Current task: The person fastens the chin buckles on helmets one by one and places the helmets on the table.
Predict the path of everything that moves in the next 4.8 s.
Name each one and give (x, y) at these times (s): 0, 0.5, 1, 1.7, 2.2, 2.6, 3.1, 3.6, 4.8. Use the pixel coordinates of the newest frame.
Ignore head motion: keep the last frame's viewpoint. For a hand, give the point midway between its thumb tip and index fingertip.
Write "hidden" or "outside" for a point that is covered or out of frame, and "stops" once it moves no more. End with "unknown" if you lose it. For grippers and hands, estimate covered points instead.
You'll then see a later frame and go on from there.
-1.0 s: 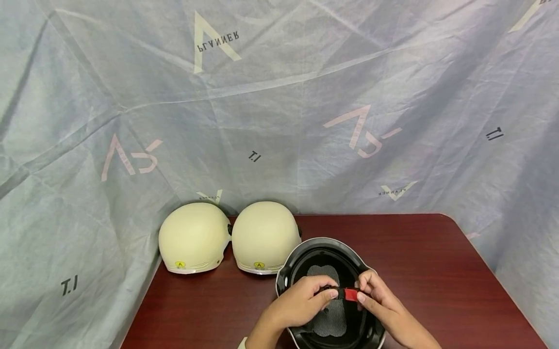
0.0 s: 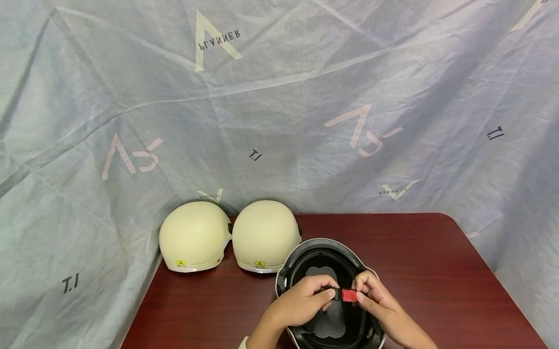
left hand: (340, 296) (338, 298) (339, 296) (339, 291) (336, 280) (331, 286) (324, 294) (331, 307) (345, 322)

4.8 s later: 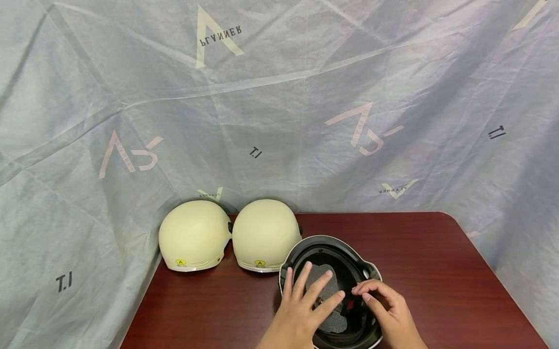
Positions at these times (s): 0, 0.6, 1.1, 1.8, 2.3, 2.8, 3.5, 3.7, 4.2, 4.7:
white helmet: (330, 294) (332, 292) (328, 290) (328, 292) (329, 293) (327, 287) (329, 283) (329, 281) (327, 281) (333, 282)
left hand: (347, 322) (317, 287) (286, 272) (278, 270) (287, 272) (281, 266) (291, 266) (290, 265) (292, 266) (297, 267)
right hand: (366, 294) (381, 273) (376, 274) (374, 272) (350, 290) (356, 286) (366, 280) (362, 280) (337, 294) (312, 306)

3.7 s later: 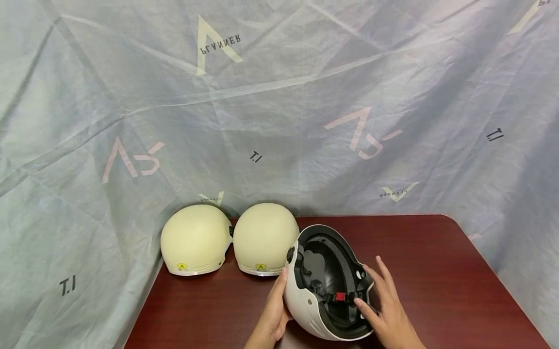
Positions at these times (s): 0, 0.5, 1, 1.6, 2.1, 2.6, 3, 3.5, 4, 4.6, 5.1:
white helmet: (329, 284) (327, 284) (333, 285) (336, 290) (344, 289) (351, 291) (360, 293) (363, 291) (360, 290) stops
left hand: (290, 268) (292, 270) (297, 270) (309, 276) (320, 278) (321, 274) (332, 274) (337, 271) (333, 272) stops
right hand: (363, 284) (336, 297) (312, 309) (315, 307) (337, 299) (353, 297) (368, 302) (376, 303) (376, 301) (366, 302) (357, 311)

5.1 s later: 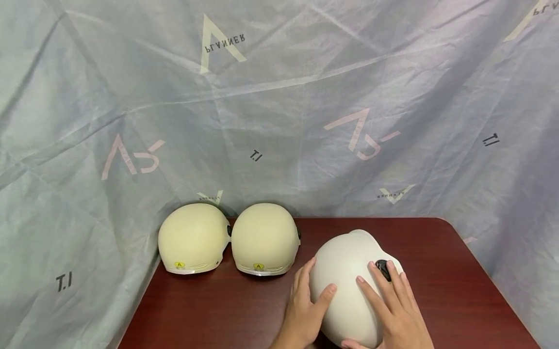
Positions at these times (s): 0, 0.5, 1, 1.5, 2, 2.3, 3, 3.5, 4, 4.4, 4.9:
white helmet: (356, 290) (358, 289) (352, 289) (345, 290) (339, 304) (337, 308) (339, 301) (339, 298) (339, 291) (341, 277) (346, 259)
left hand: (327, 270) (330, 271) (328, 273) (332, 269) (341, 272) (340, 279) (343, 315) (343, 310) (324, 298) (324, 303) (326, 310)
right hand: (355, 310) (360, 307) (359, 307) (354, 305) (346, 301) (340, 304) (348, 299) (346, 305) (344, 295) (345, 280) (351, 263)

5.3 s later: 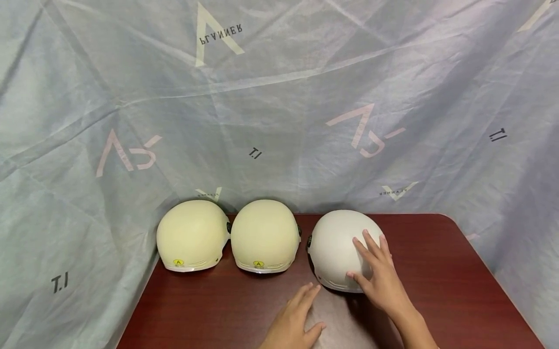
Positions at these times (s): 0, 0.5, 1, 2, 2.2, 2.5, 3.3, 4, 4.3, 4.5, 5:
white helmet: (348, 251) (347, 244) (348, 239) stops
cream helmet with yellow sticker: (265, 237) (265, 237) (265, 237) (266, 241) (267, 247) (268, 252) (272, 277) (281, 297) (283, 303) stops
left hand: (327, 304) (313, 288) (287, 243) (277, 221) (279, 226) (280, 232) (285, 257) (290, 279) (287, 289) (274, 290) (255, 287)
right hand: (353, 258) (353, 252) (353, 248) (351, 244) (351, 243) (351, 243) (354, 251) (307, 310) (305, 314) stops

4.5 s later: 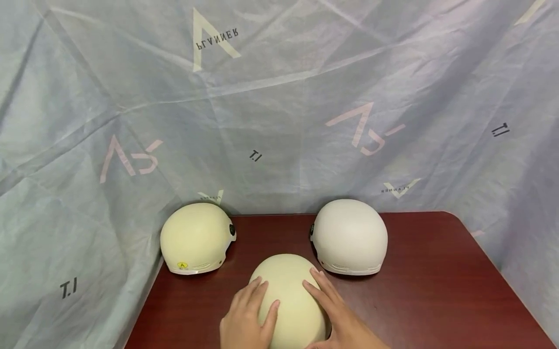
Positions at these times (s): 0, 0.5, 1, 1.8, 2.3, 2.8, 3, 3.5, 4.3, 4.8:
cream helmet with yellow sticker: (286, 305) (287, 306) (289, 305) (285, 297) (286, 296) (289, 293) (292, 292) (296, 292) (299, 289) (301, 288)
left hand: (277, 291) (258, 289) (262, 286) (266, 279) (270, 281) (275, 289) (270, 286) (309, 307) (327, 322) (329, 329)
right hand: (308, 316) (307, 317) (311, 316) (318, 313) (313, 315) (319, 314) (322, 313) (326, 315) (325, 311) (323, 311)

